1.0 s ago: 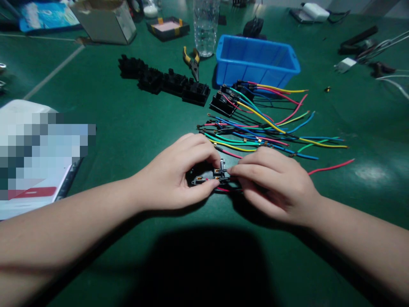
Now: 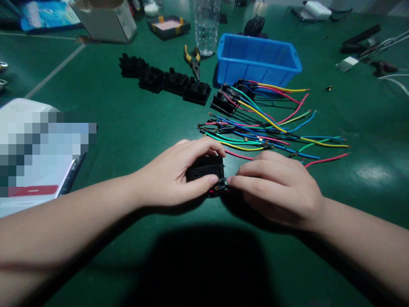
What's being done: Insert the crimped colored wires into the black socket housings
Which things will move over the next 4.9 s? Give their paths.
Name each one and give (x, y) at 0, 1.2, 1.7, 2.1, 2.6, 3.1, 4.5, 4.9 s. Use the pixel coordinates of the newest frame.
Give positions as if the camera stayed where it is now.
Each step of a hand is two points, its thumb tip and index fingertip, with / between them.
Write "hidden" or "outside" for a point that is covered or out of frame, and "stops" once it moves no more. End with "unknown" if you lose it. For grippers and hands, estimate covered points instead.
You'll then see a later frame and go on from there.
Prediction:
black socket housing with red leads: (206, 172) (205, 164) (206, 165) (206, 165) (204, 162) (204, 161) (205, 164) (204, 165)
blue crimped wire: (227, 179) (259, 160) (263, 159) (262, 160) (259, 157) (255, 153) (238, 164) (235, 170)
left hand: (215, 177)/(224, 159) (216, 168)/(220, 155) (213, 175)/(221, 153) (214, 174)/(221, 156) (212, 171)/(218, 155) (213, 167)/(217, 150) (206, 171)/(218, 152) (205, 173)/(218, 157)
right hand: (242, 186)/(229, 187) (240, 204)/(233, 204) (236, 214)/(230, 214) (241, 216)/(232, 212) (239, 196)/(232, 191) (247, 174)/(238, 168) (240, 181)/(234, 180) (242, 183)/(236, 183)

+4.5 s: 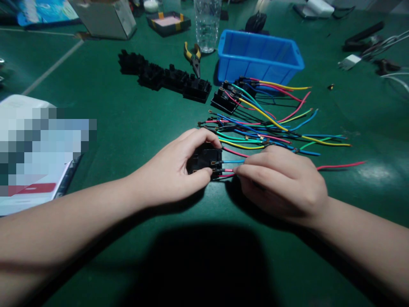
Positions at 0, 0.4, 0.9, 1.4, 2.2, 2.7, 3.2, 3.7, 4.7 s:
black socket housing with red leads: (205, 162) (204, 164) (205, 163) (204, 164) (205, 163) (204, 163) (209, 171) (210, 175) (212, 177)
blue crimped wire: (240, 162) (236, 168) (233, 167) (250, 166) (246, 169) (230, 169) (241, 170) stops
left hand: (207, 169)/(219, 150) (205, 171)/(219, 155) (204, 173)/(218, 156) (207, 171)/(218, 155) (206, 166)/(218, 156) (203, 166)/(216, 157) (217, 171)/(222, 164) (218, 172)/(222, 165) (217, 164)/(223, 166)
right hand: (241, 179)/(236, 179) (244, 182)/(237, 181) (242, 181)/(234, 181) (241, 177)/(234, 178) (239, 186)/(231, 183) (242, 186)/(233, 183) (249, 176)/(237, 173) (246, 164)/(239, 162) (244, 163)/(234, 164)

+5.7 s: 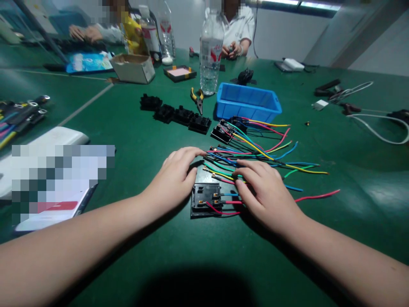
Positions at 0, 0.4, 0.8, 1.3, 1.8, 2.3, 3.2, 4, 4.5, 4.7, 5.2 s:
red crimped wire: hidden hidden (241, 158) (241, 158) (241, 158) (241, 158) (242, 161) (229, 163) stops
left hand: (194, 169)/(205, 155) (197, 168)/(206, 159) (200, 170)/(209, 161) (202, 171)/(207, 170) (203, 171)/(207, 168) (204, 171)/(209, 167) (204, 171)/(207, 171) (188, 157)/(181, 147) (190, 158)/(187, 147) (189, 153)/(189, 146) (185, 145)/(184, 144)
right hand: (238, 181)/(233, 178) (234, 183)/(230, 172) (234, 185)/(230, 181) (232, 188)/(227, 174) (234, 186)/(230, 170) (233, 189)/(225, 172) (232, 190)/(224, 175) (234, 188)/(231, 160) (234, 188)/(230, 161) stops

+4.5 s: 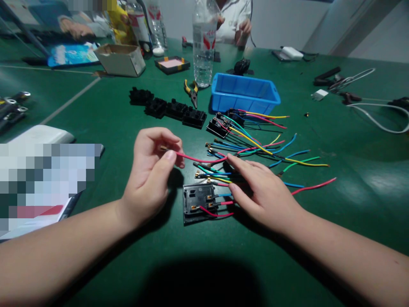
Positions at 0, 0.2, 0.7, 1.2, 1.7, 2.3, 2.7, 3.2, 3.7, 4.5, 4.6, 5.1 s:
red crimped wire: (224, 159) (224, 161) (223, 161) (220, 161) (220, 174) (222, 178) (221, 186) (226, 180) (230, 165) (241, 166) (241, 174) (259, 171)
left hand: (180, 154)/(177, 142) (180, 149)/(180, 141) (176, 140)/(174, 139) (174, 138)/(170, 137) (175, 139)/(172, 139) (172, 138)/(169, 140) (169, 136)/(167, 137) (174, 142)/(172, 141) (179, 147)/(175, 144) (199, 172)/(209, 164) (202, 178)/(213, 167) (200, 170)/(199, 151)
right hand: (231, 184)/(227, 156) (232, 186)/(227, 158) (234, 186)/(227, 159) (235, 186)/(227, 163) (236, 193)/(223, 177) (243, 190)/(223, 177) (237, 202)/(220, 186) (241, 191)/(228, 180) (248, 175)/(234, 168) (238, 178)/(233, 160) (234, 183)/(227, 170) (245, 181)/(231, 173)

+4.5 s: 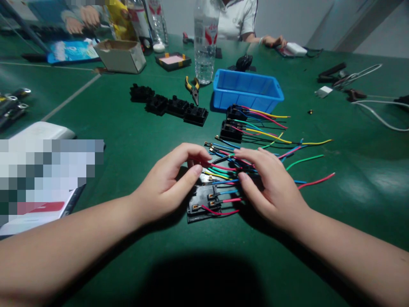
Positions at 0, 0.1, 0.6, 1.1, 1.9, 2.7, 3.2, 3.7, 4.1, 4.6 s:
black socket housing with red leads: (204, 203) (204, 203) (204, 203) (204, 203) (204, 203) (204, 203) (204, 203) (206, 198) (209, 190) (216, 194)
red crimped wire: (244, 164) (243, 172) (262, 168) (258, 177) (260, 178) (252, 175) (264, 182) stops
left hand: (201, 169)/(211, 161) (204, 175)/(215, 165) (202, 167)/(201, 147) (201, 169)/(201, 156) (198, 163)/(203, 154) (195, 163)/(197, 163) (208, 179)/(212, 180) (219, 207)/(216, 179) (225, 211)/(209, 171) (210, 187)/(211, 171)
right hand: (240, 175)/(235, 157) (237, 181)/(229, 168) (247, 179)/(234, 170) (245, 181)/(238, 180) (247, 181)/(237, 179) (248, 180)/(239, 178) (241, 187)/(233, 178) (243, 194)/(226, 182) (246, 190)/(231, 178) (241, 191)/(228, 185)

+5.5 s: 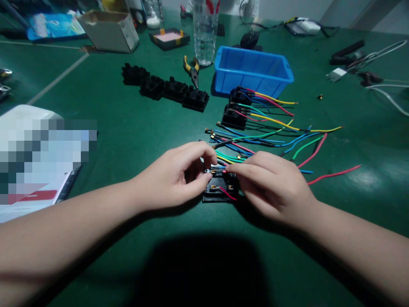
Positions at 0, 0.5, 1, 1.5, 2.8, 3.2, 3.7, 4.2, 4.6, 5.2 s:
left hand: (209, 176)/(214, 169) (210, 179)/(214, 176) (209, 179)/(213, 178) (210, 179)/(215, 175) (200, 178)/(210, 183) (202, 177)/(209, 182) (202, 176)/(208, 181) (201, 176)/(211, 181) (201, 180)/(212, 186) (202, 179)/(213, 181)
right hand: (242, 178)/(226, 176) (241, 184)/(225, 178) (240, 186)/(230, 186) (239, 187)/(228, 186) (240, 190)/(226, 186) (241, 188)/(224, 185) (241, 189)/(224, 186) (240, 188)/(224, 187) (240, 189)/(222, 186) (239, 187)/(222, 184)

